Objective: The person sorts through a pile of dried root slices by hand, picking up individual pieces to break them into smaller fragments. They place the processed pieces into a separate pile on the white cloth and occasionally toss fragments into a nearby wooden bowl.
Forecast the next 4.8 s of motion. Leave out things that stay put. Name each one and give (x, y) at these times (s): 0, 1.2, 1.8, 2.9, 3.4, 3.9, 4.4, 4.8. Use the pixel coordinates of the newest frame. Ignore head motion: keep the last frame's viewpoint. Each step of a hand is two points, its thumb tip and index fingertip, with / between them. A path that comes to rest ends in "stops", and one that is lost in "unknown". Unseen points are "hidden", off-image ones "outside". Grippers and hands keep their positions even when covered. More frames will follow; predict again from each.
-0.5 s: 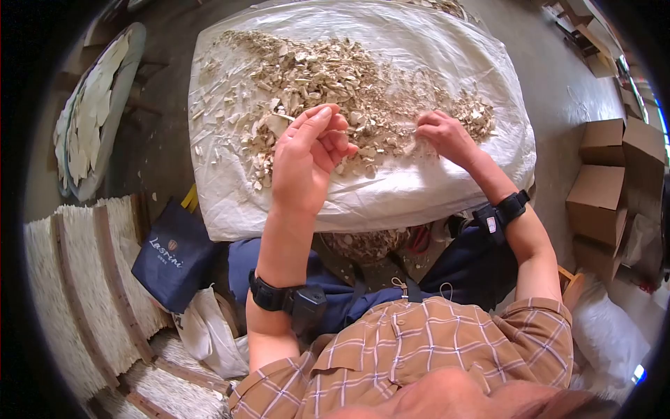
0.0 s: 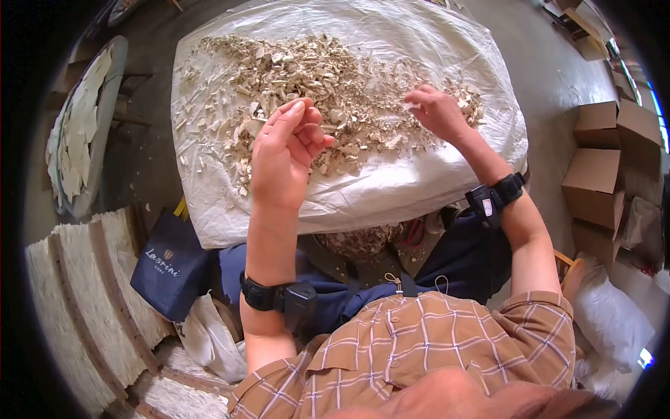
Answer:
handful of small dark root bits: hidden hidden hidden hidden (347, 148) (355, 149) (362, 150) (360, 147)
left hand: (294, 108)/(308, 103) (360, 136)/(378, 133) (362, 131)/(379, 129) (337, 122)/(341, 109) (351, 128)/(359, 117) (370, 134)/(387, 132) (361, 126)/(371, 129) (359, 123)/(368, 130)
right hand: (415, 108)/(409, 101) (389, 130)/(387, 126) (404, 128)/(397, 124) (432, 108)/(432, 109) (426, 100)/(427, 101) (391, 139)/(391, 134) (464, 107)/(462, 107) (461, 100)/(459, 99)

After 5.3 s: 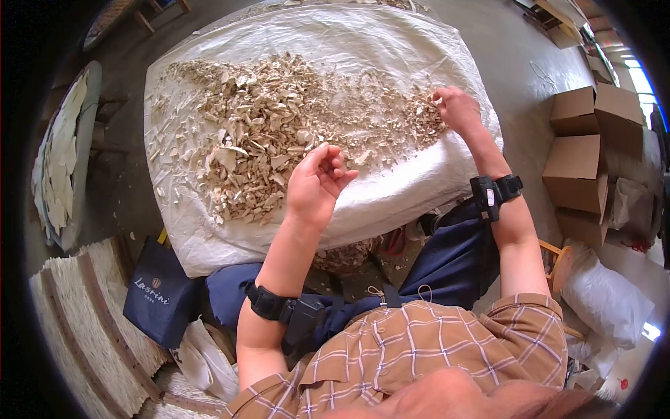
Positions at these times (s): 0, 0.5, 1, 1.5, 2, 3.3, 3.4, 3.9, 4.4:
handful of small dark root bits: (326, 171) (327, 169) (341, 174) (336, 172) (328, 177) (322, 167) (323, 167) (341, 174) (335, 173)
left hand: (322, 147)/(333, 153) (322, 147)/(333, 152) (336, 154)/(350, 154) (331, 151)/(342, 154) (321, 155)/(334, 158) (315, 146)/(327, 148) (315, 146)/(328, 148) (335, 153)/(351, 153) (330, 152)/(343, 155)
right hand: (443, 105)/(436, 101) (430, 103)/(428, 102) (394, 144)/(387, 135) (442, 113)/(437, 104) (446, 114)/(441, 104) (448, 116)/(450, 115) (447, 116)/(449, 116) (418, 127)/(415, 126) (392, 142)/(389, 137)

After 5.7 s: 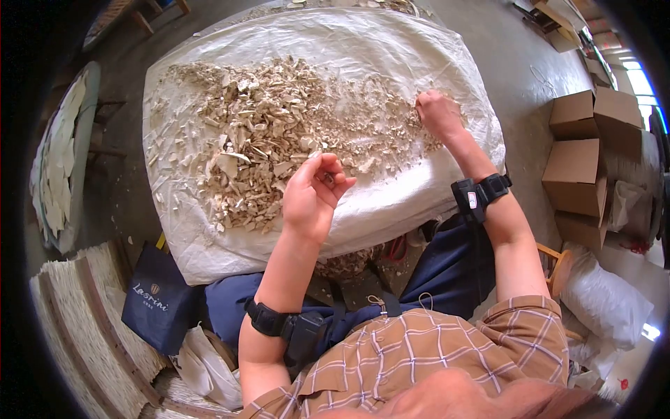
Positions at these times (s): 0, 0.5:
handful of small dark root bits: (327, 179) (342, 180)
left hand: (315, 155)/(329, 160) (335, 159)/(352, 159)
right hand: (422, 104)/(423, 105) (406, 119)/(402, 120)

